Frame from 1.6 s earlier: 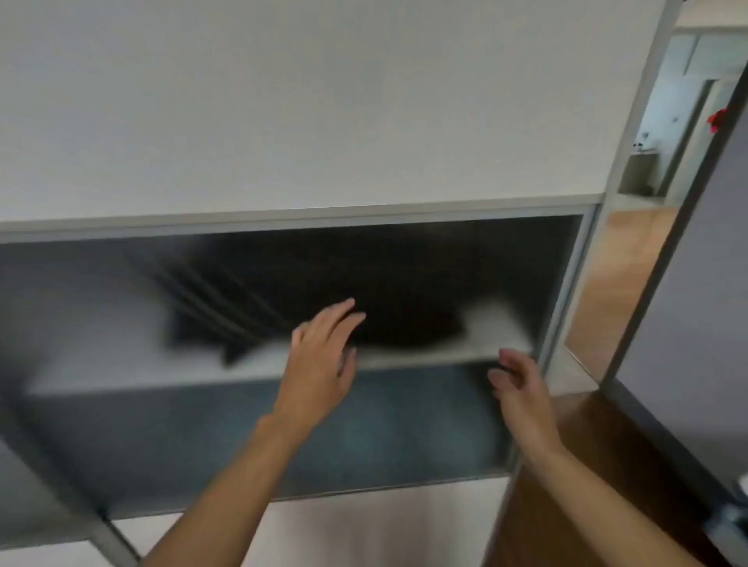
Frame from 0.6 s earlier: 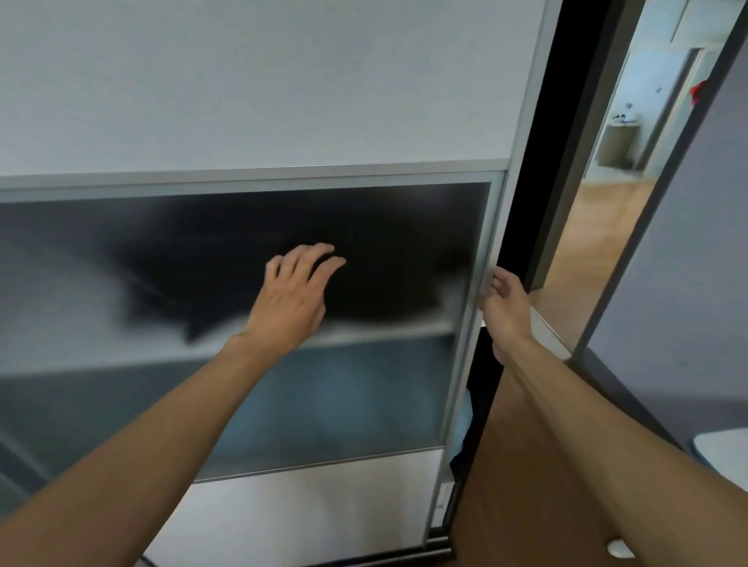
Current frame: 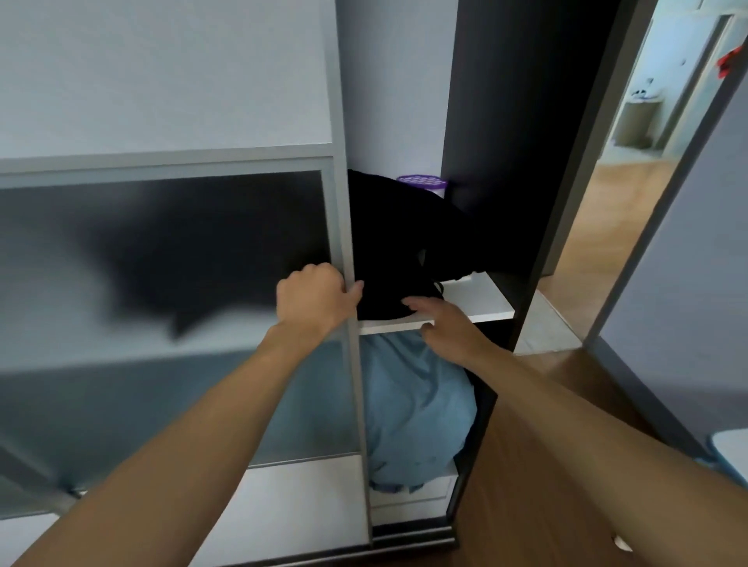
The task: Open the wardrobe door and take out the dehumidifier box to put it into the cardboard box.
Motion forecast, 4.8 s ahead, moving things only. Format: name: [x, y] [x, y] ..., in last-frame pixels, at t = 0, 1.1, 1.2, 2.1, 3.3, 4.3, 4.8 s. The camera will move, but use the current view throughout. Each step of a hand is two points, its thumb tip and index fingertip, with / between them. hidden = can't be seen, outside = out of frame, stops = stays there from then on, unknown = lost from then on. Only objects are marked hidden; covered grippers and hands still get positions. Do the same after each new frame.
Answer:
sliding wardrobe door with frosted glass: [175, 292] [83, 326] stops
purple-lidded dehumidifier box: [422, 186] [422, 186] [422, 186] [422, 186] [409, 166] [332, 256] outside
left hand: [362, 281]/[337, 300] [243, 339]/[209, 347] [267, 358]/[259, 373] [414, 205]/[404, 204] [389, 143]/[399, 157] [305, 239]/[301, 250] outside
right hand: [429, 328]/[407, 300] [450, 330]/[441, 315] [443, 307]/[438, 314] [438, 211]/[436, 223] [401, 172]/[421, 147] [368, 212]/[343, 240] [81, 543]/outside

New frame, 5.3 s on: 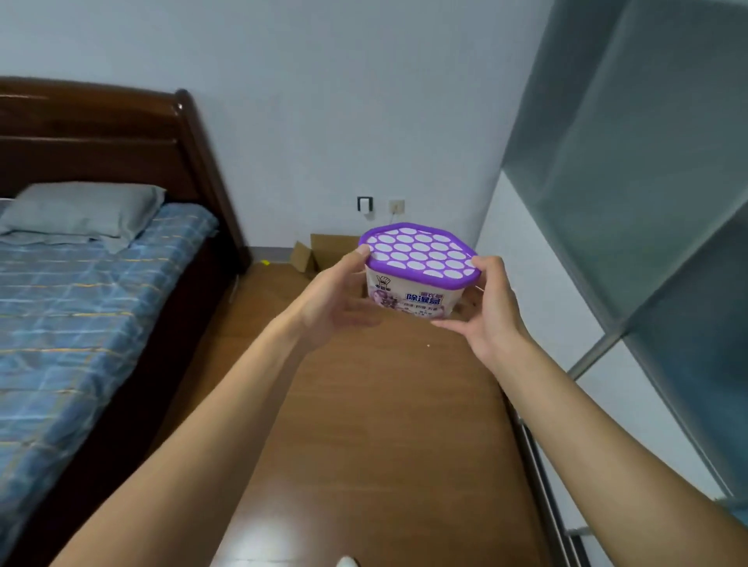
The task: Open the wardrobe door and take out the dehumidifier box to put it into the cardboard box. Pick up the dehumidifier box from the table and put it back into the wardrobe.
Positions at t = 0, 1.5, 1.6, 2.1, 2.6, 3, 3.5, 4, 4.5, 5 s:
purple-lidded dehumidifier box: [418, 271] [323, 144] [321, 152] [330, 221] [336, 271] [337, 277] [323, 217] hidden hidden hidden
left hand: [373, 247]/[390, 261] [309, 139]/[311, 146] [308, 146]/[310, 154] [318, 214]/[319, 221] [329, 263]/[328, 270] [330, 268]/[328, 276] [312, 214]/[311, 216] [285, 187]/[284, 188] [355, 289]/[349, 289] [409, 402]/[400, 399]
right hand: [466, 259]/[454, 266] [338, 137]/[337, 147] [335, 144]/[333, 153] [338, 215]/[337, 219] [343, 263]/[344, 269] [347, 270]/[346, 276] [332, 208]/[329, 207] [290, 161]/[286, 161] [312, 240]/[315, 243] [319, 322]/[326, 320]

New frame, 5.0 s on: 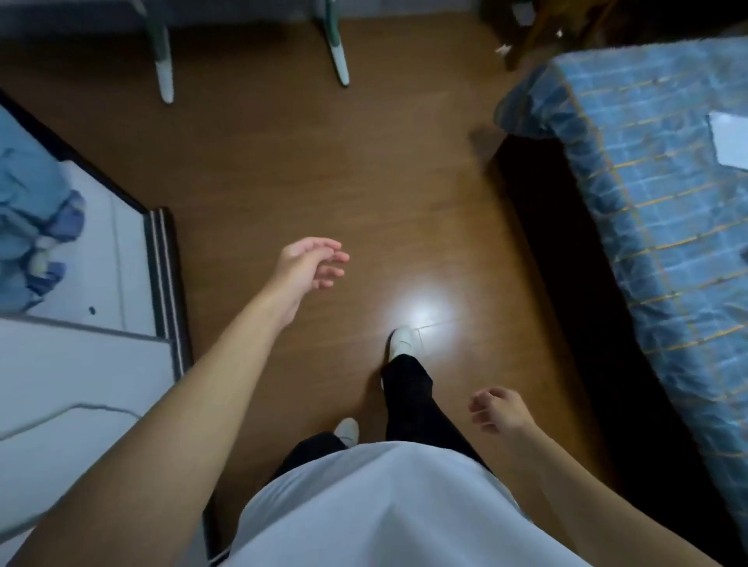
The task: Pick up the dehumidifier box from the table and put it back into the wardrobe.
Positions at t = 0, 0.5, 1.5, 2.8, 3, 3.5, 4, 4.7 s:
left hand: [327, 254]/[338, 250] [251, 249]/[259, 248] outside outside outside outside outside outside
right hand: [481, 396]/[472, 404] [393, 184]/[390, 188] [380, 77]/[377, 82] outside outside outside outside outside

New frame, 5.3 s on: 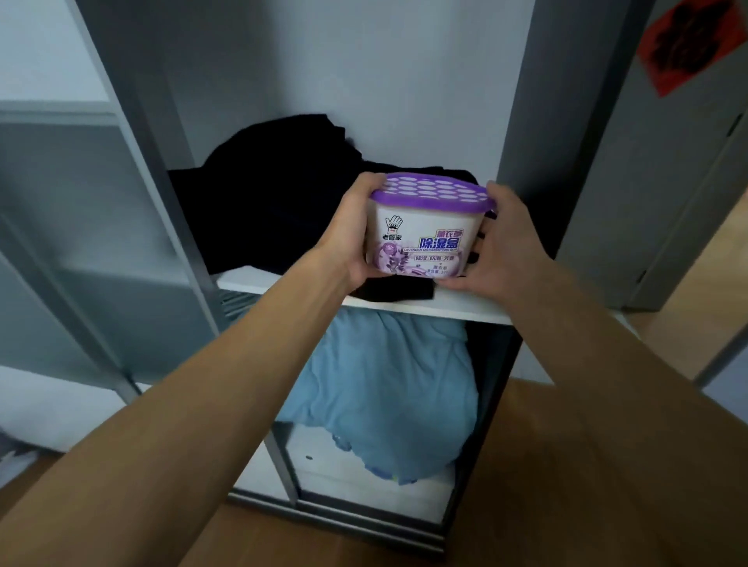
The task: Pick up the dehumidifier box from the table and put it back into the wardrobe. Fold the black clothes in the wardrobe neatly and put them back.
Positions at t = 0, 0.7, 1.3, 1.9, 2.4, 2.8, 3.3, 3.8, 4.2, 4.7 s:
purple-lidded dehumidifier box: [427, 226] [439, 123] [462, 119] [459, 178] [464, 182] [472, 173] stops
black trousers: [275, 193] [275, 193] [275, 193] [275, 193] [275, 193] [275, 193] [275, 193] [290, 200] [277, 207] [278, 242]
left hand: [389, 181]/[416, 202] [417, 89]/[427, 107] [436, 91]/[456, 105] [437, 194]/[448, 186] [440, 193]/[449, 188] [418, 159]/[429, 152] [298, 199]/[308, 189] [233, 238]/[224, 239] [190, 226]/[184, 230] [174, 186]/[173, 178]
right hand: [479, 186]/[445, 212] [444, 94]/[463, 98] [450, 122]/[478, 101] [452, 182]/[475, 161] [456, 181]/[473, 159] [459, 108]/[464, 96] [353, 211]/[360, 204] [288, 213]/[301, 203] [279, 193]/[280, 197] [212, 299]/[208, 310]

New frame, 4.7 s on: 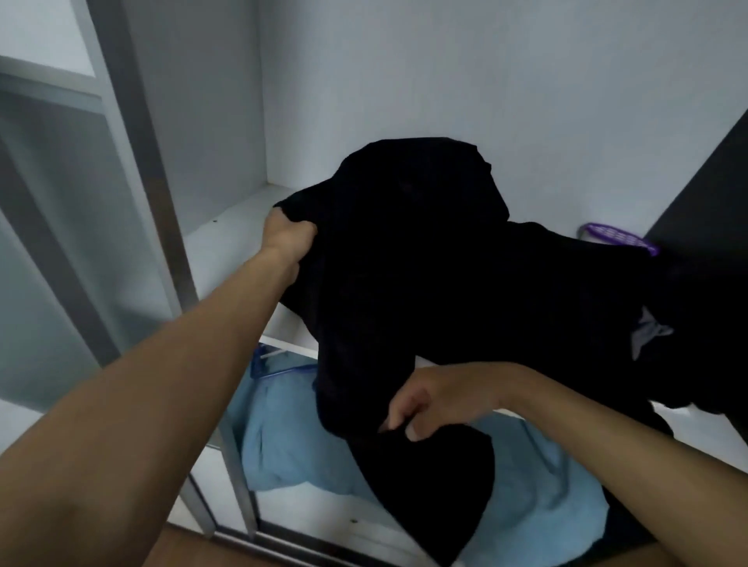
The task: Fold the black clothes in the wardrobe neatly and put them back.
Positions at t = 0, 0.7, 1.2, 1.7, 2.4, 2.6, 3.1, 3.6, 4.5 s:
black trousers: [392, 292] [375, 303] [380, 384] [386, 493] [331, 561] outside [316, 533] [383, 563] outside
left hand: [315, 227]/[306, 210] [325, 243]/[333, 279] [448, 461]/[450, 462] outside outside outside outside outside outside
right hand: [406, 431]/[396, 442] [392, 380]/[372, 358] [614, 506]/[598, 463] outside outside outside outside outside outside

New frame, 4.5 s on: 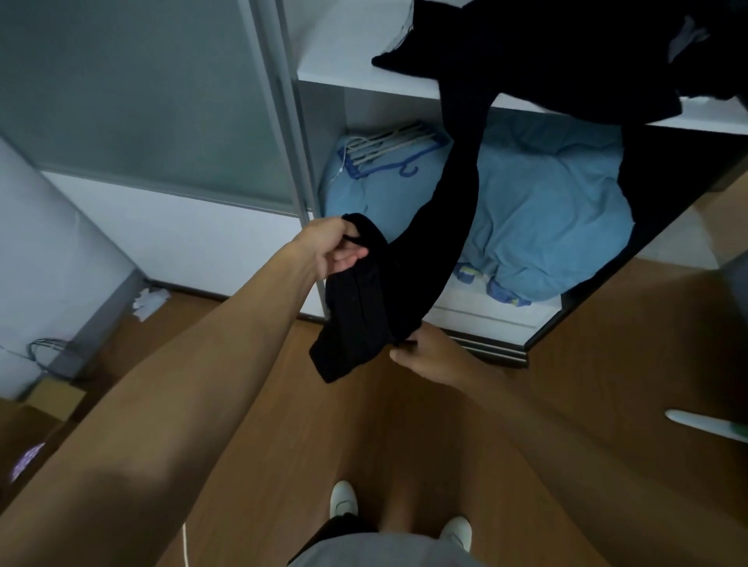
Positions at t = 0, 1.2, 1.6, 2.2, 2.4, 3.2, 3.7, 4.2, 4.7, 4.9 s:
black trousers: [392, 281] [425, 387] [397, 346] [449, 290] [464, 307] [490, 336] [476, 331] [473, 333] [466, 334] [464, 336]
left hand: [352, 236]/[353, 233] [432, 359]/[407, 355] [402, 273]/[403, 279] [426, 203]/[432, 225] [435, 252]/[436, 267] [457, 250]/[459, 256] [453, 251]/[458, 263] [448, 256]/[459, 261] [430, 251]/[439, 261] [442, 255]/[444, 265]
right hand: [386, 352]/[384, 336] [474, 340]/[471, 349] [462, 309]/[455, 308] [505, 281]/[493, 273] [524, 257]/[514, 259] [598, 257]/[561, 265] [568, 266]/[533, 273] [543, 290]/[525, 291] [504, 304]/[495, 300] [513, 295]/[503, 294]

